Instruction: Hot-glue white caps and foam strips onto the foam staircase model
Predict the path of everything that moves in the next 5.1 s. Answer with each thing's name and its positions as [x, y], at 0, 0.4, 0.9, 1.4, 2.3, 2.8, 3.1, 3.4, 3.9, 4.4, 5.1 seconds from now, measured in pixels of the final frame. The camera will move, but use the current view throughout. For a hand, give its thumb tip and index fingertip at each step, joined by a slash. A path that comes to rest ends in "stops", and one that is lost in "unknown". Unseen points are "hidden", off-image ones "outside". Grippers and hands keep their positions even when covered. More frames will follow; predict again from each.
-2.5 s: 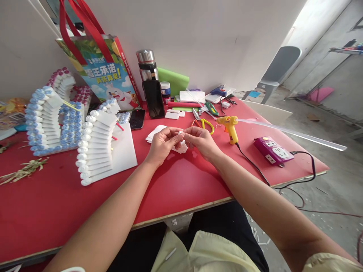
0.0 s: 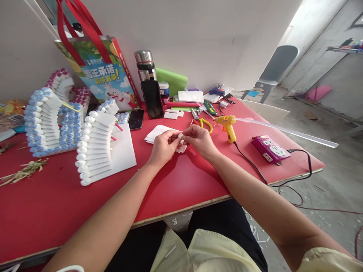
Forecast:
small white paper bud: [181, 143] [181, 142] [181, 142] [180, 145] [172, 133] [172, 130] [170, 128] [165, 124] [162, 123] [163, 125] [164, 126]
red and yellow scissors: [200, 122] [200, 122] [200, 122] [200, 122] [200, 122] [196, 119] [195, 119] [194, 114] [182, 137] stops
left hand: [186, 138]/[185, 134] [186, 137]/[182, 134] [179, 138]/[182, 141] [179, 143]/[180, 145] [173, 132]/[173, 132] [171, 132]/[171, 126] [168, 130]/[168, 124] [164, 126]/[163, 121] [166, 125]/[162, 121] [169, 127]/[165, 123] [169, 126]/[165, 123]
right hand: [178, 136]/[185, 135] [181, 133]/[182, 134] [181, 136]/[178, 135] [180, 146]/[179, 142] [218, 144]/[221, 150] [196, 127]/[199, 122] [198, 127]/[201, 120] [194, 126]/[194, 113] [178, 144]/[183, 133] [178, 145]/[181, 135] [173, 144]/[180, 136]

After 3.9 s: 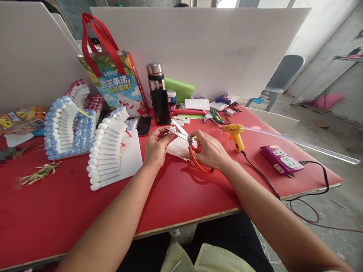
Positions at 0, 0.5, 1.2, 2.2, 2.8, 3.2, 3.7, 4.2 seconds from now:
small white paper bud: [172, 131] [172, 132] [173, 133] [179, 135] [181, 137] [186, 140] [188, 141] [189, 142]
red and yellow scissors: [192, 146] [191, 146] [191, 145] [204, 137] [205, 143] [202, 152] stops
left hand: [176, 133]/[171, 128] [178, 135]/[174, 130] [179, 134]/[174, 130] [178, 136]/[180, 132] [180, 137]/[182, 133] [188, 142]/[188, 135] [188, 141]/[188, 138] [190, 143]/[190, 140]
right hand: [187, 152]/[192, 140] [186, 153]/[189, 142] [181, 151]/[188, 143] [203, 139]/[206, 135] [204, 141]/[209, 145] [196, 142]/[188, 135] [190, 142]/[189, 141] [191, 143]/[191, 145]

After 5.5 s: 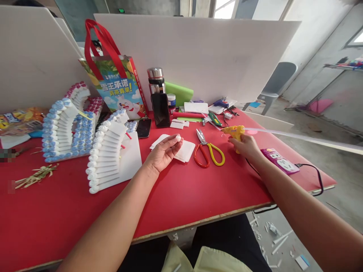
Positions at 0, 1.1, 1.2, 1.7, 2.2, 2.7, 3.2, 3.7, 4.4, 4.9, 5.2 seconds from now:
yellow hot glue gun: [236, 134] [207, 143] [207, 142] [208, 142] [207, 143] [208, 142] [208, 143] [212, 140] [231, 134] [235, 136] [235, 136]
right hand: [229, 139]/[233, 143] [199, 146]/[207, 160] [200, 146]/[207, 159] [200, 146]/[208, 160] [200, 146]/[209, 161] [200, 147]/[209, 161] [201, 147]/[210, 161] [204, 144]/[207, 156] [225, 138]/[233, 143] [218, 149]/[211, 142] [192, 141]/[184, 138]

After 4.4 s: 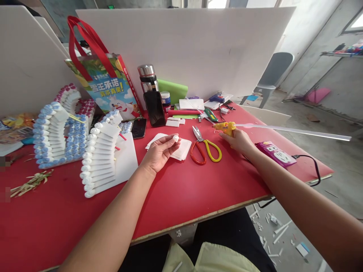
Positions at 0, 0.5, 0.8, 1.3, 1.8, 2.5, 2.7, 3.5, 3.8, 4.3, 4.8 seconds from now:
left hand: [176, 140]/[177, 135] [178, 141]/[179, 136] [178, 141]/[178, 136] [180, 143]/[179, 139] [180, 143]/[181, 139] [181, 143]/[182, 140] [181, 142]/[181, 139] [181, 142]/[180, 140] [185, 144]/[182, 141] [184, 144]/[182, 141] [179, 141]/[180, 137]
right hand: [220, 134]/[229, 139] [212, 146]/[204, 139] [186, 140]/[178, 137] [187, 143]/[180, 141] [187, 143]/[180, 142] [188, 144]/[182, 141] [188, 143]/[183, 140] [189, 145]/[182, 142] [190, 145]/[183, 143] [190, 145]/[182, 143] [188, 138]/[193, 142]

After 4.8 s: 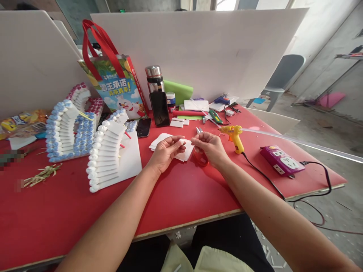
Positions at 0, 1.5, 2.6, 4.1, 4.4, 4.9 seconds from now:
small white paper bud: [182, 141] [186, 143] [184, 149] [151, 157] stops
left hand: [182, 142]/[183, 138] [189, 145]/[186, 142] [189, 150]/[186, 148] [150, 156]/[151, 151] [151, 157]/[151, 152] [160, 153]/[156, 153]
right hand: [191, 139]/[196, 143] [193, 144]/[191, 143] [190, 140]/[195, 144] [199, 130]/[203, 140] stops

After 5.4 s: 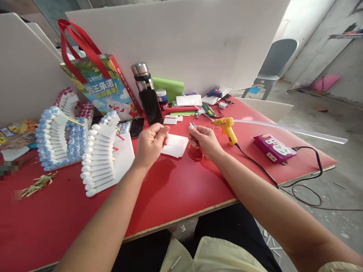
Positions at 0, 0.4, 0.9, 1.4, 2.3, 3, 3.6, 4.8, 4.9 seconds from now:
white paper sheet: hidden hidden hidden [169, 145] [180, 133] [187, 151] [190, 154] stops
left hand: [170, 126]/[166, 141] [180, 143]/[181, 142] [169, 139]/[168, 141] [161, 134]/[162, 135] [151, 128]/[146, 122] [172, 142]/[169, 131] [176, 143]/[176, 141] [176, 144]/[175, 146] [175, 143]/[174, 145]
right hand: [189, 125]/[193, 135] [185, 129]/[191, 137] [187, 126]/[190, 137] [175, 154]/[171, 142] [192, 127]/[193, 130] [194, 118]/[191, 136] [182, 144]/[180, 138] [185, 140]/[178, 139] [182, 140]/[177, 134]

